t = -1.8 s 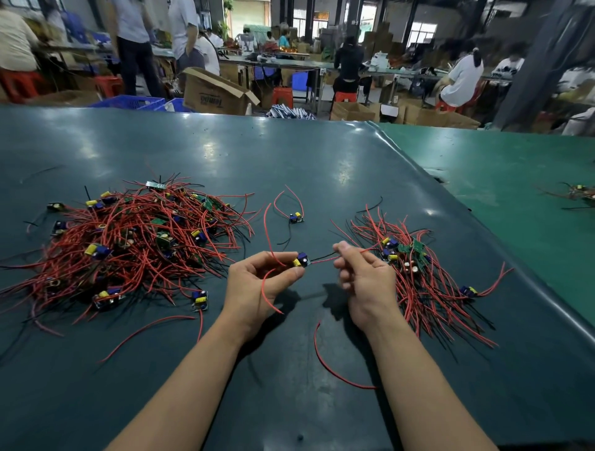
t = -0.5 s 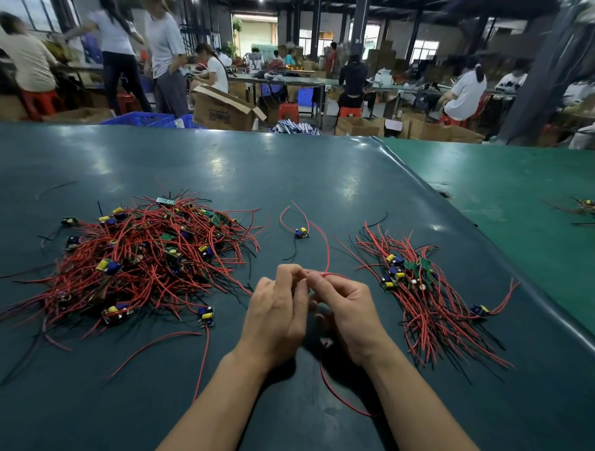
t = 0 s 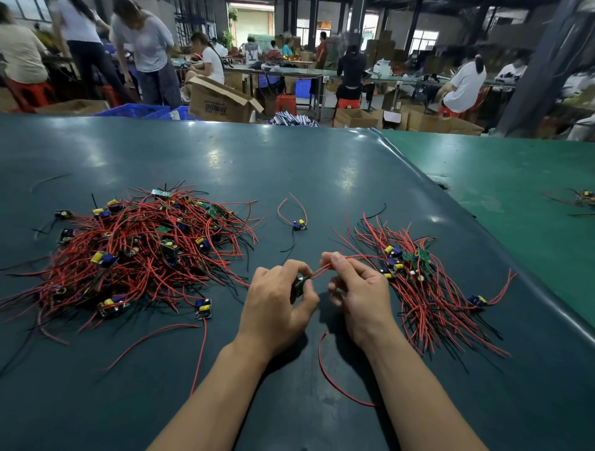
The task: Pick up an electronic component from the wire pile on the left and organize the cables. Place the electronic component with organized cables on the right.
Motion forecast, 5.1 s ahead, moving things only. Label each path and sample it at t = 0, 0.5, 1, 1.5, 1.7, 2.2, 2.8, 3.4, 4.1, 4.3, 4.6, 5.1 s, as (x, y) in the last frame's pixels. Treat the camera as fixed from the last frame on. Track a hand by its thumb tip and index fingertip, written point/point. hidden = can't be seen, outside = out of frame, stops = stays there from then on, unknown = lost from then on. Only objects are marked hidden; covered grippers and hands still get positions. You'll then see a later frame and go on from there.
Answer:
small circuit board with red and black wires: (298, 285) (302, 296) (295, 300) (300, 305) (296, 287) (305, 277) (297, 283) (384, 274) stops
left hand: (310, 280)/(308, 277) (316, 286)/(315, 290) (310, 290)/(306, 297) (315, 297)/(308, 306) (312, 277)/(314, 277) (310, 281)/(321, 254) (297, 289)/(296, 265) (240, 256)/(237, 258) (253, 270)/(239, 259) (249, 269)/(234, 255) (253, 270)/(248, 260) (282, 276)/(280, 266)
right hand: (330, 256)/(321, 261) (333, 259)/(338, 256) (350, 250)/(356, 256) (359, 256)/(352, 260) (364, 240)/(348, 251) (311, 282)/(309, 279) (304, 290)/(302, 287) (406, 250)/(371, 261) (324, 263)/(321, 284) (321, 262)/(319, 281) (319, 262)/(319, 281) (305, 270)/(322, 251)

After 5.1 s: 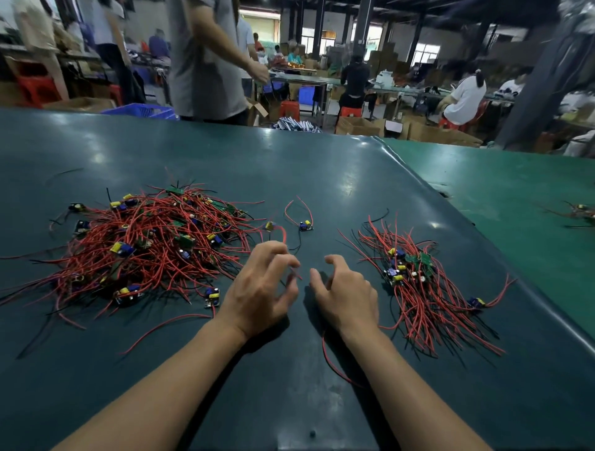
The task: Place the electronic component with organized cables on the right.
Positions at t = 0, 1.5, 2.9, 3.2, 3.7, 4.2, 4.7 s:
small circuit board with red and black wires: (270, 227) (308, 261) (300, 272) (294, 268) (305, 279) (301, 275) (294, 267)
left hand: (293, 272)/(291, 262) (328, 293)/(305, 291) (309, 276)/(307, 271) (304, 268)/(298, 273) (311, 290)/(311, 277) (309, 282)/(309, 274) (307, 276)/(302, 270)
right hand: (313, 268)/(329, 251) (332, 262)/(323, 261) (339, 263)/(332, 258) (342, 253)/(337, 262) (326, 257)/(320, 274) (346, 261)/(350, 247) (360, 264)/(354, 253)

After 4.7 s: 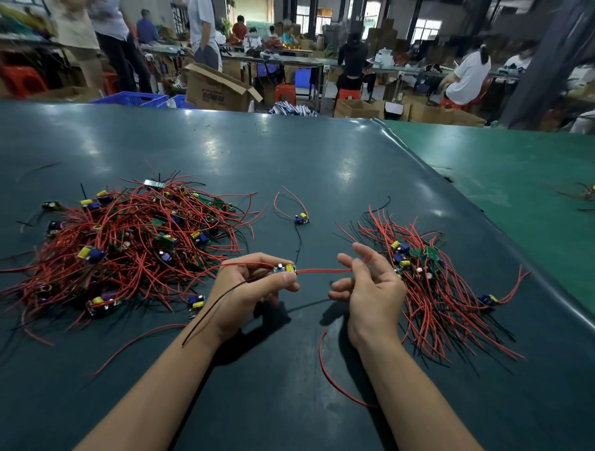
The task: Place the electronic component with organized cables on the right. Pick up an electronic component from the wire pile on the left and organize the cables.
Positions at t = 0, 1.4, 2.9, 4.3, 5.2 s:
small circuit board with red and black wires: (284, 269) (299, 274) (355, 252) (395, 269) (395, 269)
left hand: (298, 279)/(293, 271) (306, 282)/(296, 265) (218, 241)/(221, 235) (291, 269)/(293, 246) (296, 267)/(284, 271)
right hand: (358, 261)/(352, 249) (304, 265)/(303, 261) (362, 244)/(342, 270) (307, 265)/(287, 283) (317, 260)/(315, 263)

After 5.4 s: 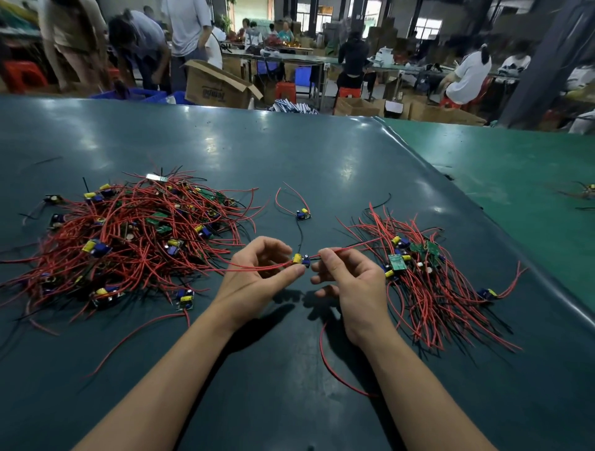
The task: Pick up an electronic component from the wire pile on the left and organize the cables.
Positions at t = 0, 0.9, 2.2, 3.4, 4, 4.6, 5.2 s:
left hand: (302, 268)/(293, 256) (296, 263)/(297, 262) (307, 274)/(302, 260) (302, 271)/(301, 259) (300, 275)/(301, 264) (291, 264)/(290, 253) (303, 279)/(304, 263)
right hand: (322, 251)/(319, 256) (305, 260)/(302, 267) (308, 258)/(304, 252) (324, 243)/(321, 250) (371, 241)/(364, 243) (391, 244)/(380, 243) (320, 253)/(316, 258)

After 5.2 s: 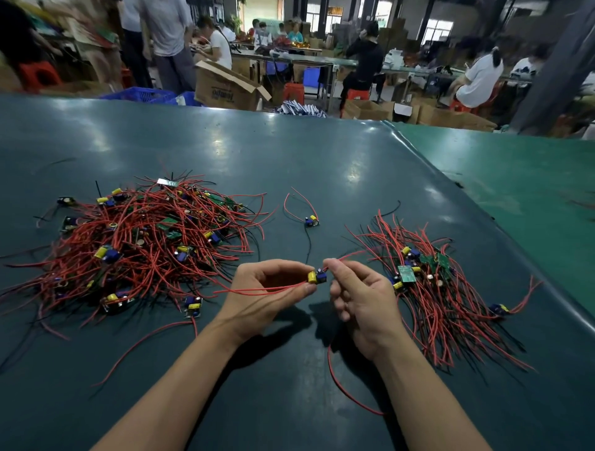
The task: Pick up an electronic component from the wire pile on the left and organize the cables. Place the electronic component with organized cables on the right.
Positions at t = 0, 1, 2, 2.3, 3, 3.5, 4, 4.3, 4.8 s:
small circuit board with red and black wires: (317, 276) (280, 258) (294, 269) (309, 269) (364, 260) (420, 274) stops
left hand: (312, 291)/(312, 274) (281, 263)/(279, 248) (298, 271)/(293, 257) (300, 273)/(305, 257) (282, 260)/(283, 249) (226, 250)/(215, 230) (217, 267)/(206, 252) (218, 273)/(209, 263) (203, 255)/(198, 239)
right hand: (329, 265)/(324, 269) (301, 285)/(303, 251) (387, 252)/(378, 258) (412, 252)/(394, 257) (353, 255)/(336, 275) (388, 253)/(360, 263) (379, 246)/(370, 238) (338, 263)/(327, 284) (346, 259)/(334, 282)

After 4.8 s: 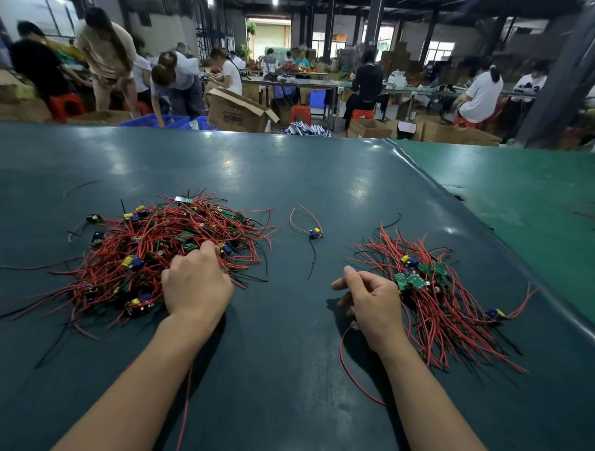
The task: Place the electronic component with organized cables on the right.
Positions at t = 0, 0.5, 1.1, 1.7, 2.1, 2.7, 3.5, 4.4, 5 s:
small circuit board with red and black wires: hidden (303, 247) (320, 263) (310, 277) (315, 275) (316, 276) (318, 275) (301, 276) (320, 283)
left hand: (217, 265)/(212, 250) (301, 251)/(305, 240) (302, 265)/(295, 278) (311, 279)/(301, 276) (313, 278)/(306, 279) (311, 278)/(306, 279) (312, 279)/(307, 277) (303, 271)/(298, 269) (318, 277)/(315, 278)
right hand: (346, 267)/(336, 288) (340, 267)/(330, 273) (336, 263)/(333, 266) (325, 268)/(325, 276) (354, 258)/(345, 262) (382, 261)/(385, 249) (345, 262)/(337, 266) (311, 277)/(306, 275) (341, 263)/(339, 268)

